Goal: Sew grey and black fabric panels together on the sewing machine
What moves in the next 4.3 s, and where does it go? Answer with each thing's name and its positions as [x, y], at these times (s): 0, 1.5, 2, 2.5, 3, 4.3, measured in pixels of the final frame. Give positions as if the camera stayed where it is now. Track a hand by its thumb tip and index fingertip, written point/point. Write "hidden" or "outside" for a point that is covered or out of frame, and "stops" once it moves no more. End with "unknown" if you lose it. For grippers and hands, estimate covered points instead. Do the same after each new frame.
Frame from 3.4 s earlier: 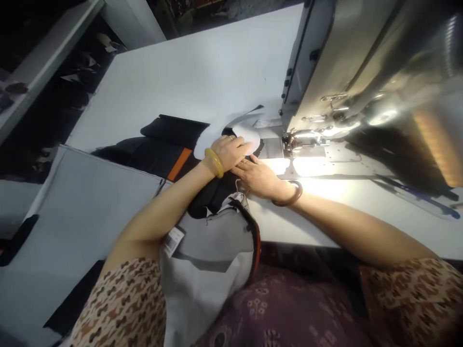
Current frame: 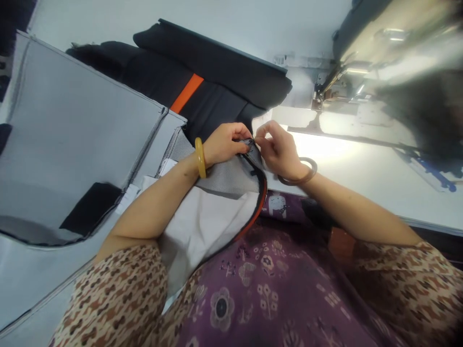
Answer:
grey and black seat cover with orange trim: [152, 154] [164, 155] [163, 156] [165, 155] [165, 157] [160, 149]
left hand: [249, 150]/[251, 143] [264, 153]/[262, 152] [263, 152]/[261, 152] [263, 152]/[262, 152] [264, 152]/[262, 152] [266, 147]/[252, 144]
right hand: [259, 139]/[254, 143] [272, 151]/[270, 153] [270, 151]/[267, 156] [271, 153]/[268, 153] [283, 149]/[281, 152] [267, 132]/[258, 124]

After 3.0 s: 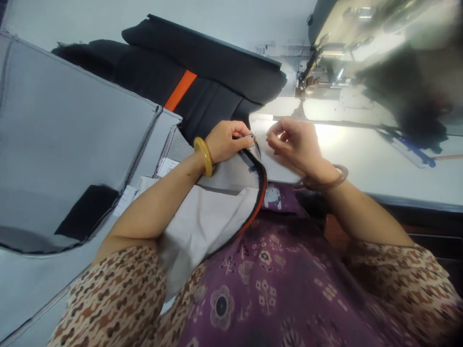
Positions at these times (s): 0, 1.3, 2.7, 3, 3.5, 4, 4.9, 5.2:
grey and black seat cover with orange trim: [156, 154] [149, 145] [153, 142] [159, 151] [151, 147] [132, 160] [157, 136] [163, 130]
left hand: [252, 141]/[250, 142] [253, 135]/[239, 133] [267, 173]/[265, 167] [272, 179]/[270, 168] [244, 137]/[245, 135] [195, 74]/[203, 77] [263, 103]/[269, 104] [261, 104]/[266, 102]
right hand: [269, 137]/[268, 140] [254, 122]/[246, 115] [247, 141]/[263, 151] [248, 140]/[265, 150] [265, 127]/[268, 132] [260, 128]/[252, 117] [250, 132]/[241, 123] [252, 133]/[244, 120]

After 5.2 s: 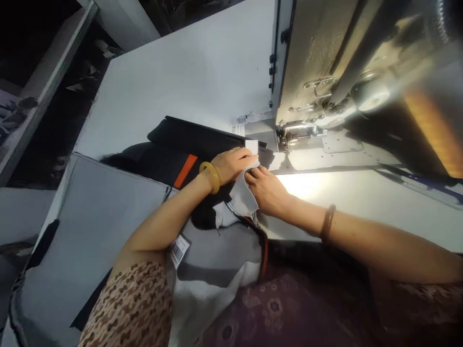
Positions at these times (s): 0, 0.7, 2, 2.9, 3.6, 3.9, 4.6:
grey and black seat cover with orange trim: [165, 207] [165, 204] [164, 202] [185, 209] [183, 207] [183, 205] [191, 202]
left hand: [248, 163]/[254, 159] [248, 166]/[260, 161] [254, 163]/[259, 160] [280, 156]/[283, 154] [278, 158]/[280, 156] [277, 158]/[280, 155] [274, 167]/[282, 163]
right hand: [245, 190]/[237, 178] [246, 194]/[236, 175] [246, 184]/[238, 176] [282, 184]/[272, 178] [282, 183]/[271, 179] [281, 183]/[270, 178] [278, 190]/[268, 186]

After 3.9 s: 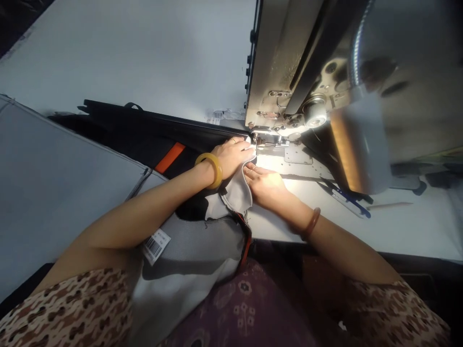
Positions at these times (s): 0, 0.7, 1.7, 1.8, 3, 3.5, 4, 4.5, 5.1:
grey and black seat cover with orange trim: [139, 193] [148, 190] [144, 187] [145, 185] [150, 184] [149, 177] [153, 182] [157, 171] [158, 184]
left hand: [246, 158]/[250, 155] [242, 165]/[250, 163] [240, 158]/[246, 157] [236, 159]/[246, 159] [243, 159]/[246, 161] [244, 149]/[245, 152] [239, 158]/[247, 158] [242, 158]/[244, 160] [241, 177]/[246, 164]
right hand: [246, 181]/[237, 175] [242, 188]/[234, 182] [249, 180]/[245, 183] [250, 183]/[247, 185] [258, 179]/[258, 181] [263, 169]/[266, 172] [262, 172]/[264, 179] [267, 171]/[267, 177] [259, 167]/[261, 176]

